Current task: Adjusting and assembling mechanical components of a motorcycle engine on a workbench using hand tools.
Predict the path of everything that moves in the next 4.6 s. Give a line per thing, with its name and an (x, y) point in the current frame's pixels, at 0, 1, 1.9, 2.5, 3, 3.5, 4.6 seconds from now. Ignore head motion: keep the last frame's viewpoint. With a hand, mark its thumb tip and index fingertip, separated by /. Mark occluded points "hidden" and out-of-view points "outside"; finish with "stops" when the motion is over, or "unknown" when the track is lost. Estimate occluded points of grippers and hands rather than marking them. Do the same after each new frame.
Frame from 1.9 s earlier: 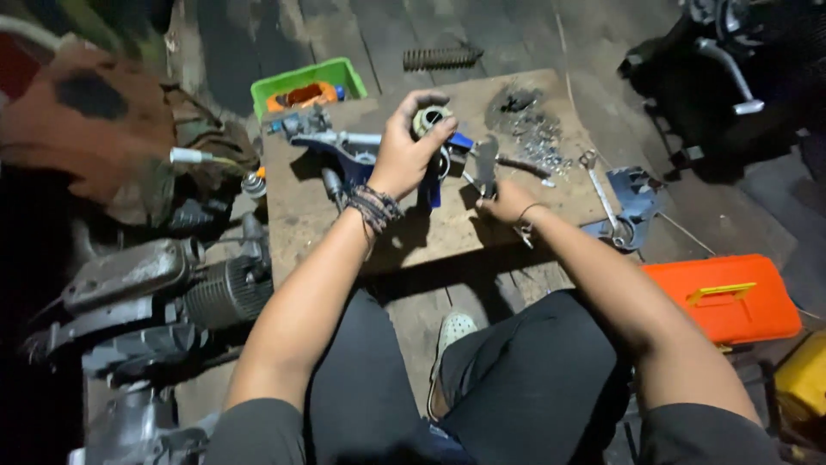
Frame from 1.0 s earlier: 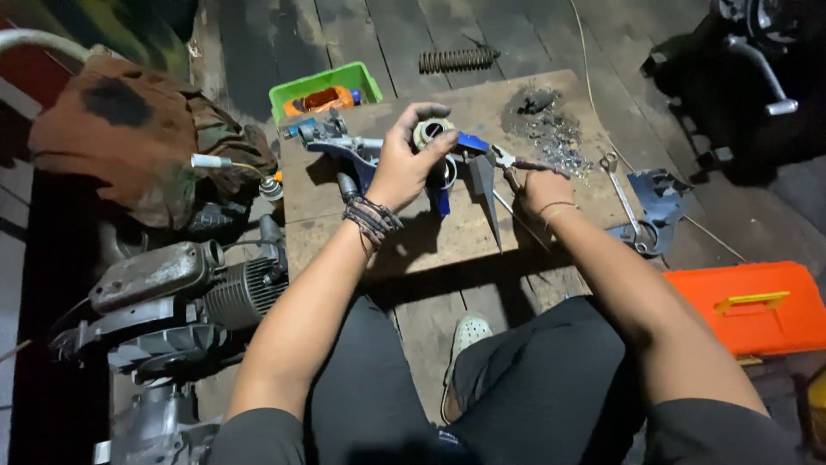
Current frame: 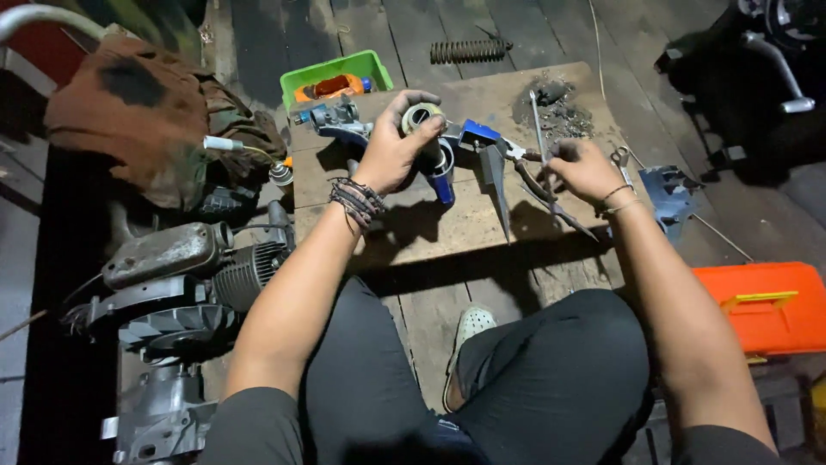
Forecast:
long thin metal screwdriver rod: (543, 155) (556, 104) (545, 115) (552, 109) (542, 119) (559, 112) (541, 124)
left hand: (442, 121)/(437, 100) (440, 132)/(431, 114) (442, 132)/(432, 114) (442, 131)/(435, 117) (440, 131)/(432, 120) (432, 138)/(431, 122) (430, 123)/(422, 117)
right hand: (546, 166)/(545, 162) (560, 101)/(554, 96) (509, 123)/(517, 118) (523, 115)/(533, 104) (523, 121)/(524, 110) (540, 112)/(547, 109) (513, 122)/(510, 113)

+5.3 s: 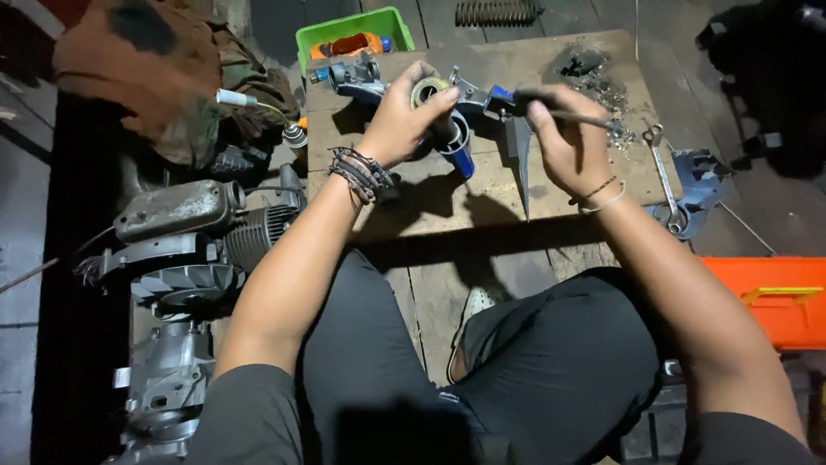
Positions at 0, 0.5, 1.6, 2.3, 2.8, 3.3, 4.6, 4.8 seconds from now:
blue metal assembly with round cream-colored end: (441, 121) (442, 122) (452, 121) (459, 121) (456, 124) (459, 126) stops
long thin metal screwdriver rod: (552, 114) (579, 113) (524, 131) (503, 138) (507, 123) (519, 100) (508, 83) (514, 79)
left hand: (458, 89)/(445, 78) (454, 92)/(444, 86) (468, 91)/(459, 91) (478, 98)/(466, 91) (476, 103)/(465, 90) (478, 106)/(472, 98) (490, 110)/(476, 86) (488, 108)/(471, 83)
right hand: (536, 103)/(529, 83) (562, 113)/(550, 92) (509, 140)/(486, 119) (487, 142)/(484, 133) (492, 132)/(488, 118) (492, 120)/(499, 111) (504, 122)/(495, 105) (506, 113)/(498, 104)

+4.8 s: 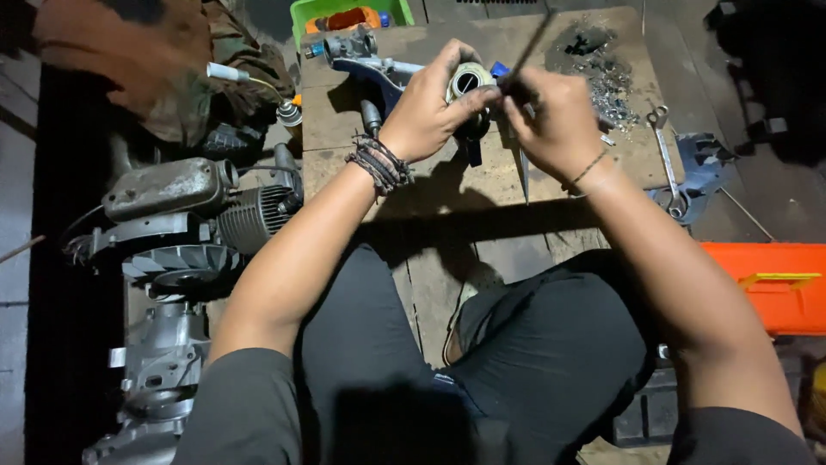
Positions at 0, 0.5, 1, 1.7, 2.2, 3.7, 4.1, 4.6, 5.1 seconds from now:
long thin metal screwdriver rod: (521, 62) (513, 73) (496, 73) (510, 77) (517, 53) (542, 55) (531, 64) (509, 79) (578, 41)
left hand: (495, 92)/(477, 65) (495, 97)/(479, 73) (488, 86)/(472, 60) (496, 100)/(475, 65) (501, 104)/(489, 73) (486, 92)/(451, 65) (491, 84)/(471, 72) (470, 89)/(466, 54) (475, 87)/(468, 47)
right hand: (512, 97)/(504, 88) (504, 106)/(504, 77) (494, 106)/(497, 99) (504, 112)/(505, 101) (511, 95)/(517, 93) (512, 87)/(507, 74) (512, 97)/(507, 78) (507, 101)/(507, 92) (534, 59)/(531, 65)

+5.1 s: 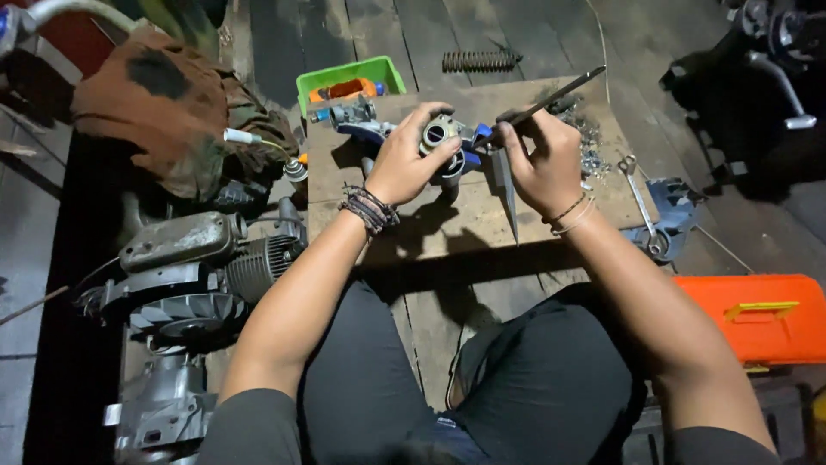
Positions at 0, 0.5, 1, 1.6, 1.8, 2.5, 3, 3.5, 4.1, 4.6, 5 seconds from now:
long thin metal screwdriver rod: (539, 107) (487, 133) (481, 141) (489, 127) (507, 125) (498, 136) (512, 122) (481, 124) (479, 129) (480, 127) (490, 124)
left hand: (457, 145)/(449, 112) (468, 154)/(459, 119) (467, 151)/(455, 116) (470, 152)/(453, 115) (463, 148)/(446, 113) (467, 150)/(448, 117) (479, 162)/(446, 125) (469, 146)/(462, 118) (469, 155)/(463, 126) (464, 163)/(459, 122) (460, 161)/(456, 117)
right hand: (504, 122)/(502, 126) (483, 157)/(481, 135) (483, 166)/(480, 153) (486, 150)/(481, 136) (490, 136)/(486, 129) (484, 151)/(481, 136) (485, 143)/(488, 138) (481, 152)/(483, 146) (476, 158)/(483, 150) (474, 161)/(474, 150) (474, 149)/(479, 144)

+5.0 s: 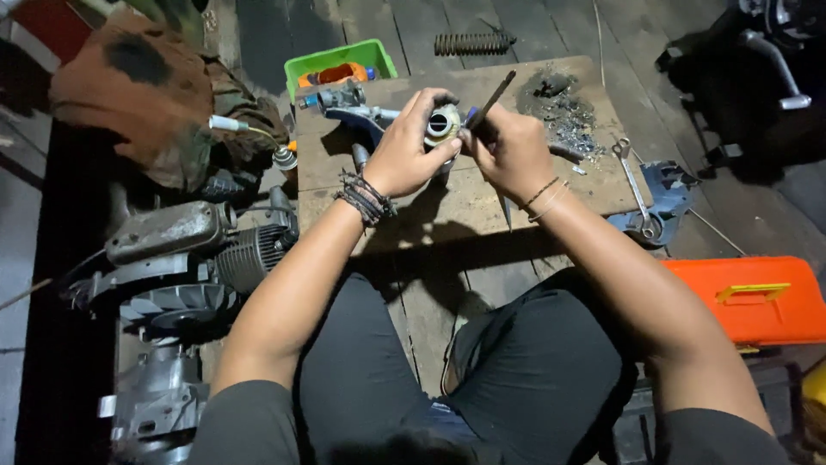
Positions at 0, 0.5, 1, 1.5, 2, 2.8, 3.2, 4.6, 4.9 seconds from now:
blue metal assembly with round cream-colored end: (441, 141) (439, 138) (439, 144) (425, 138) (429, 142) (433, 146) (433, 140) (397, 151) (390, 141)
long thin metal screwdriver rod: (488, 106) (493, 102) (508, 105) (526, 112) (494, 114) (553, 83) (513, 113) (459, 165) (474, 165)
left hand: (457, 145)/(453, 99) (467, 144)/(445, 98) (473, 164)/(439, 101) (460, 145)/(414, 94) (466, 157)/(425, 103) (453, 155)/(446, 113) (455, 146)/(442, 104) (371, 96)/(328, 96) (381, 101)/(341, 99)
right hand: (471, 132)/(477, 127) (473, 135)/(472, 126) (474, 133)/(480, 119) (486, 127)/(487, 126) (467, 143)/(467, 131) (521, 94)/(522, 93) (484, 133)/(485, 126) (450, 172)/(448, 160) (454, 162)/(456, 164)

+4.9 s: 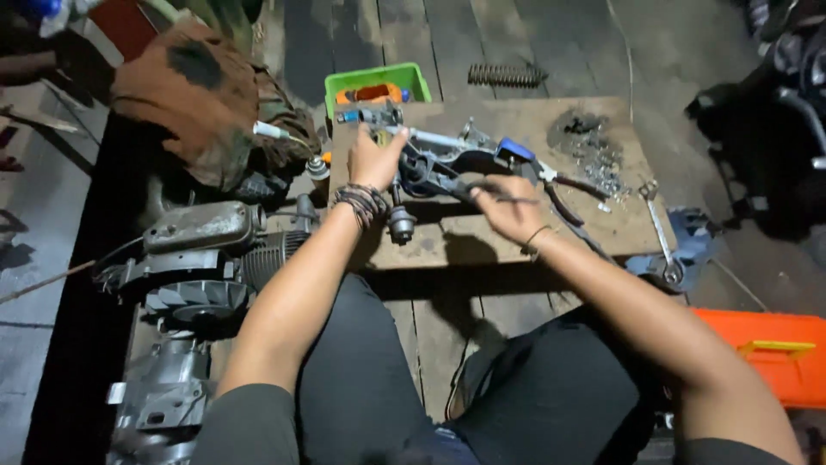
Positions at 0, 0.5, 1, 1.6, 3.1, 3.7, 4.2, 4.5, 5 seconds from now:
blue metal assembly with round cream-colored end: (418, 168) (415, 175) (417, 173) (420, 175) (426, 171) (429, 175) (439, 181) stops
long thin metal screwdriver rod: (497, 196) (487, 198) (490, 201) (498, 207) (504, 197) (526, 187) (547, 179) (533, 187) (531, 180)
left hand: (413, 131)/(375, 127) (411, 139)/(377, 134) (412, 142)/(376, 136) (415, 143)/(372, 133) (426, 140)/(388, 131) (435, 140)/(409, 138) (450, 154)/(428, 151) (443, 164)/(431, 159) (440, 162)/(429, 159)
right hand: (478, 192)/(480, 194) (462, 197)/(453, 190) (476, 200)/(471, 198) (480, 204)/(480, 207) (486, 199)/(479, 197) (504, 188)/(496, 186) (518, 179)/(507, 176) (508, 190)/(501, 189) (499, 177)/(493, 173)

